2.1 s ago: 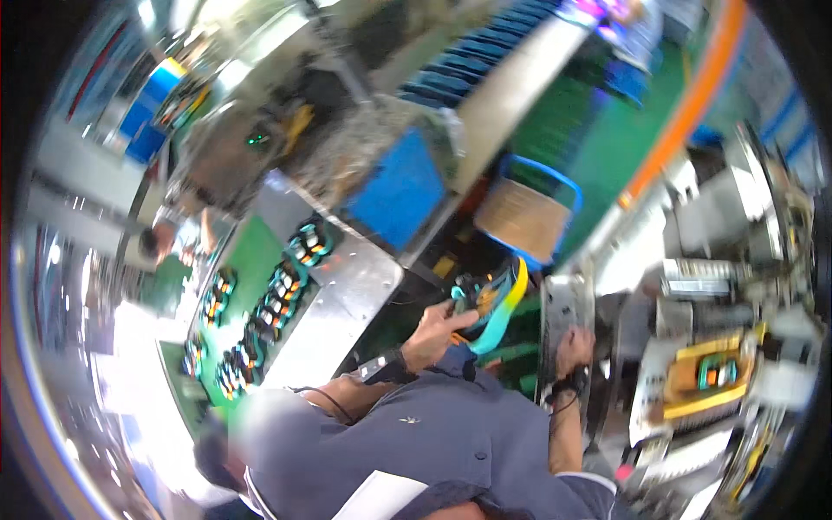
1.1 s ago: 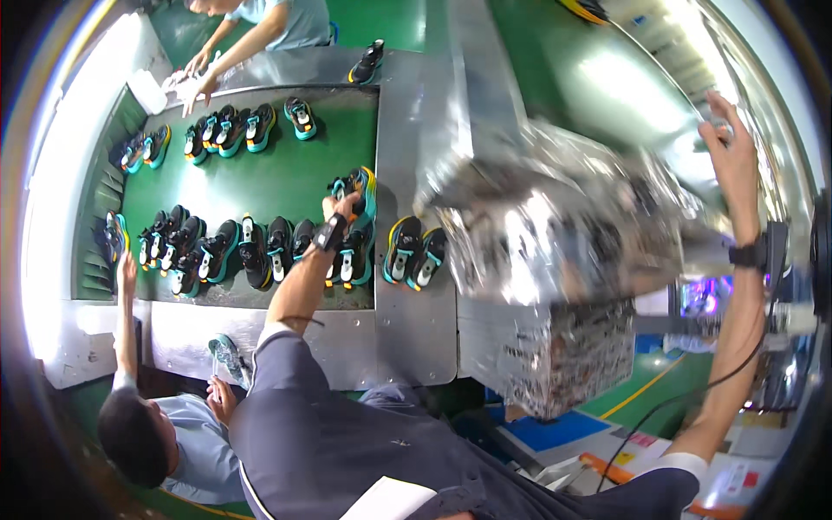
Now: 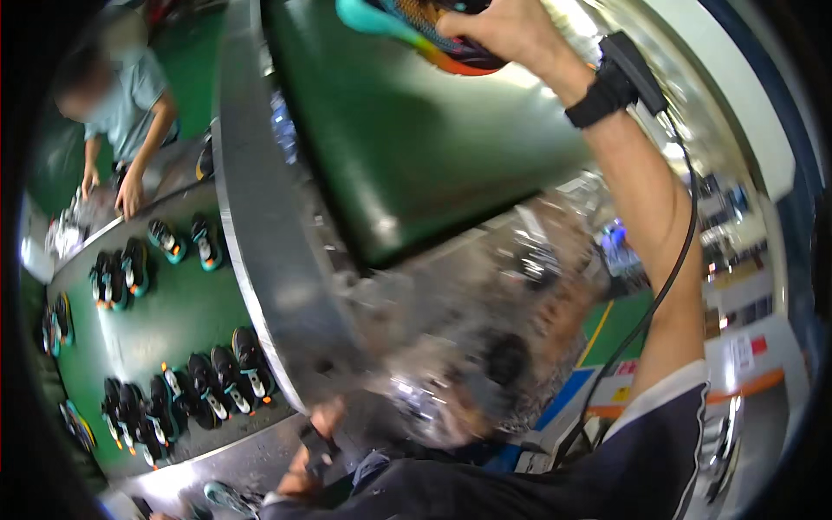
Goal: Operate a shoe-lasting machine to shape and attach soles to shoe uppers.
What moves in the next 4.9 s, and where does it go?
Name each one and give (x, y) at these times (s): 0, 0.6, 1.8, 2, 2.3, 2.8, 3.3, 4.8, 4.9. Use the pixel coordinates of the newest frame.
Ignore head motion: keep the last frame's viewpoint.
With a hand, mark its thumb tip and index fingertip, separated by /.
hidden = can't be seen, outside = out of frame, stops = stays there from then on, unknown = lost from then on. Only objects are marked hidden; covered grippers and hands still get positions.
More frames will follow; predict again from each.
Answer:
black sneaker with teal and yellow sole: (429, 29) (609, 465) outside outside outside outside outside hidden hidden
black sneaker with teal and yellow sole: hidden hidden outside outside (594, 491) (541, 494) (401, 467) hidden hidden
black sneaker with teal and yellow sole: hidden hidden hidden hidden hidden hidden hidden (633, 195) (666, 280)
left hand: (345, 376)/(345, 367) (602, 444)/(601, 455) outside outside (594, 497)/(592, 485) (540, 501)/(533, 493) (405, 475)/(395, 465) (473, 456)/(475, 427) (530, 469)/(533, 415)
right hand: (450, 13)/outside (630, 477)/(642, 462) outside outside (584, 519)/outside (540, 504)/(541, 502) (565, 468)/(569, 465) (642, 192)/(645, 178) (667, 294)/(695, 248)

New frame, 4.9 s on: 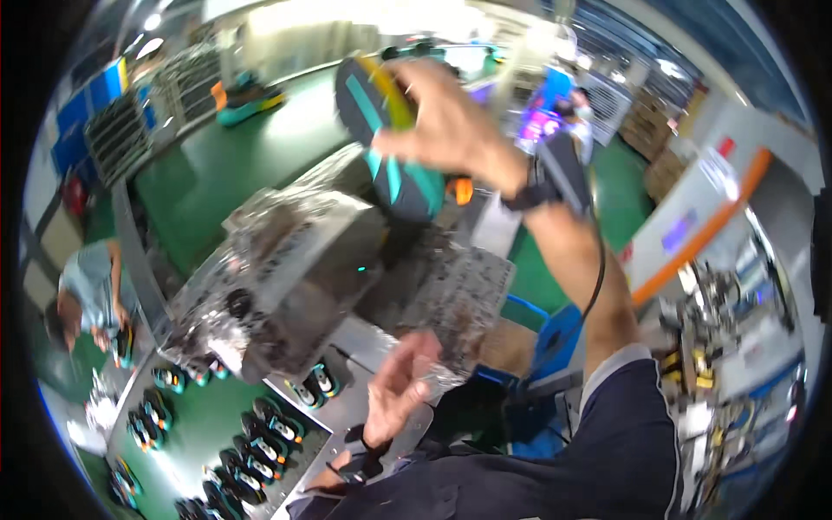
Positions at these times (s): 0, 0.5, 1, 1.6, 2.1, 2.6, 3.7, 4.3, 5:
black sneaker with teal and yellow sole: (390, 136) (671, 403) (680, 503) (705, 486) (680, 435) (692, 429) (692, 429) (692, 429) hidden
black sneaker with teal and yellow sole: hidden hidden (690, 462) (681, 436) (684, 399) (664, 407) (646, 441) (441, 501) (226, 374)
left hand: (431, 389)/(413, 335) (633, 401)/(636, 391) (673, 469)/(664, 469) (676, 442)/(672, 440) (655, 408)/(649, 398) (630, 411)/(626, 413) (617, 456)/(604, 447) (428, 498)/(418, 494) (235, 371)/(234, 379)
right hand: (377, 146)/(392, 89) (656, 416)/(673, 390) (666, 510)/(669, 508) (697, 498)/(701, 498) (676, 431)/(680, 435) (740, 403)/(743, 403) (645, 445)/(648, 442) (608, 419)/(611, 413) (307, 83)/(296, 51)

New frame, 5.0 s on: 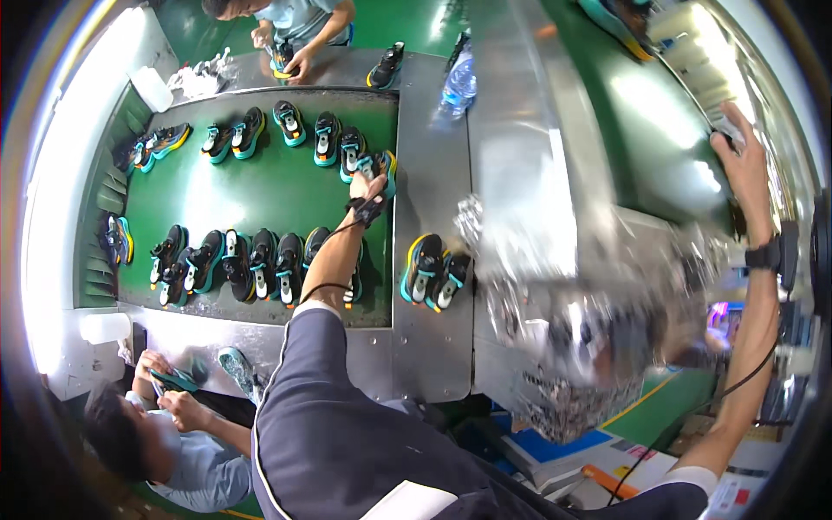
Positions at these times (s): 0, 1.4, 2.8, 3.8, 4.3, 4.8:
black sneaker with teal and yellow sole: (378, 173) hidden hidden hidden hidden (354, 175)
black sneaker with teal and yellow sole: (621, 23) (580, 502) outside outside stops
black sneaker with teal and yellow sole: hidden hidden outside outside outside (484, 508)
left hand: (382, 176)/(370, 178) outside outside outside outside (478, 514)/(476, 504)
right hand: (717, 134)/(726, 103) outside outside outside outside (487, 514)/(493, 513)

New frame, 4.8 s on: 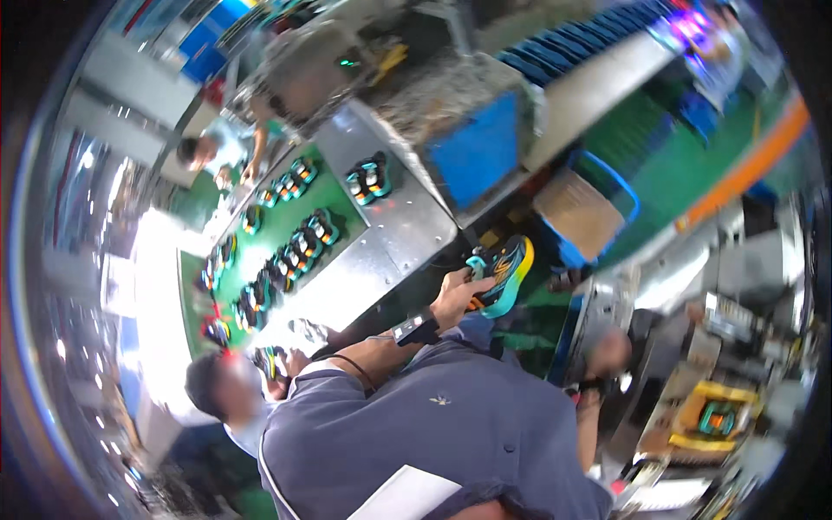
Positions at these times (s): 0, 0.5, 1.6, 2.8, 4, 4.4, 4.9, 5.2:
black sneaker with teal and yellow sole: hidden hidden hidden (681, 496) (676, 305) (664, 316) (652, 342) (600, 349)
black sneaker with teal and yellow sole: (501, 274) (342, 209) hidden hidden hidden hidden hidden hidden
black sneaker with teal and yellow sole: hidden hidden (292, 3) outside (700, 443) stops
left hand: (491, 280)/(491, 277) (358, 221)/(359, 223) (366, 188)/(380, 181) (660, 502)/(675, 489) (653, 296)/(655, 288) (642, 304)/(644, 297) (625, 341)/(632, 328) (580, 355)/(585, 339)
right hand: (610, 338)/(614, 331) (547, 66)/(546, 56) (258, 4)/outside outside (719, 445)/(722, 460) unknown

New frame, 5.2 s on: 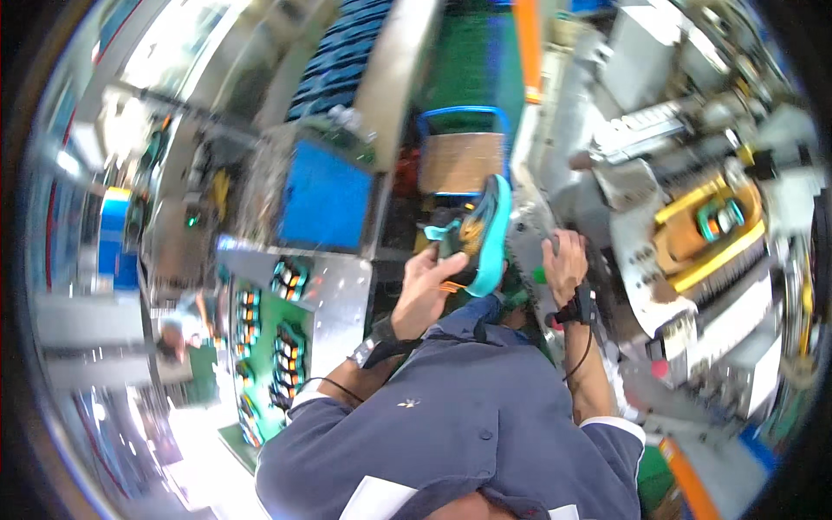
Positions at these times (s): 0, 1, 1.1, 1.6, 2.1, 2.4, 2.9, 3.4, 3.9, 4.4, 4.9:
black sneaker with teal and yellow sole: (477, 237) (299, 318) (299, 314) (290, 321) stops
black sneaker with teal and yellow sole: hidden hidden hidden hidden hidden hidden (738, 353) (738, 353) (740, 289) (576, 172) (509, 207)
black sneaker with teal and yellow sole: hidden hidden hidden hidden (155, 163) (166, 193) (415, 287) (698, 446) (755, 396) (732, 275) (741, 276)
left hand: (464, 256)/(467, 240) (305, 315)/(303, 322) (308, 313)/(302, 324) (312, 267)/(293, 273) (303, 286)/(295, 285) (255, 259)/(276, 238) (436, 259)/(479, 238) (712, 317)/(712, 281) (719, 281)/(714, 271) (501, 193)/(512, 175) (455, 217)/(461, 206)
right hand: (550, 241)/(556, 234) (172, 151)/(171, 144) (144, 177)/(140, 172) unknown

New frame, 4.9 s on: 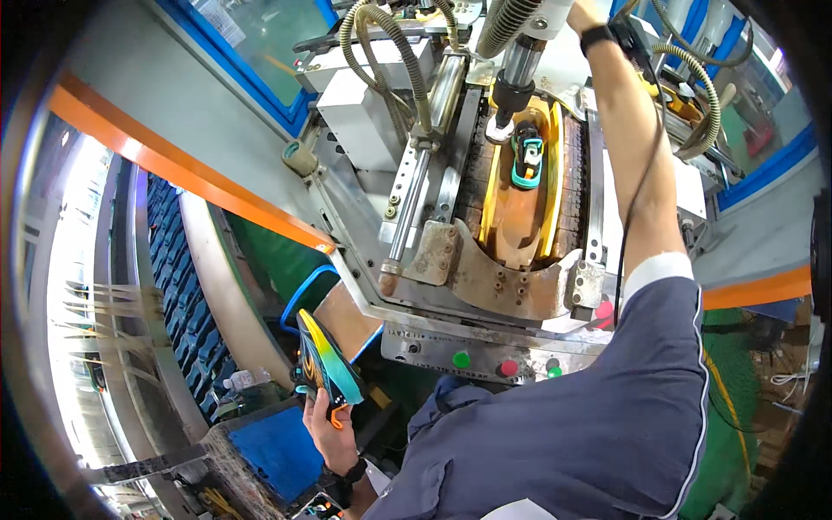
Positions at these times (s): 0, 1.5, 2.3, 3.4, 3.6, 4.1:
black sneaker with teal and yellow sole: (325, 364) (369, 516) outside hidden hidden hidden
black sneaker with teal sole: hidden hidden outside outside (235, 490) (660, 263)
left hand: (321, 392)/(320, 380) (386, 495)/(388, 489) outside outside (278, 484)/(251, 462) (609, 259)/(588, 237)
right hand: outside (417, 312)/(415, 306) outside outside outside/(231, 513) (662, 284)/(674, 256)

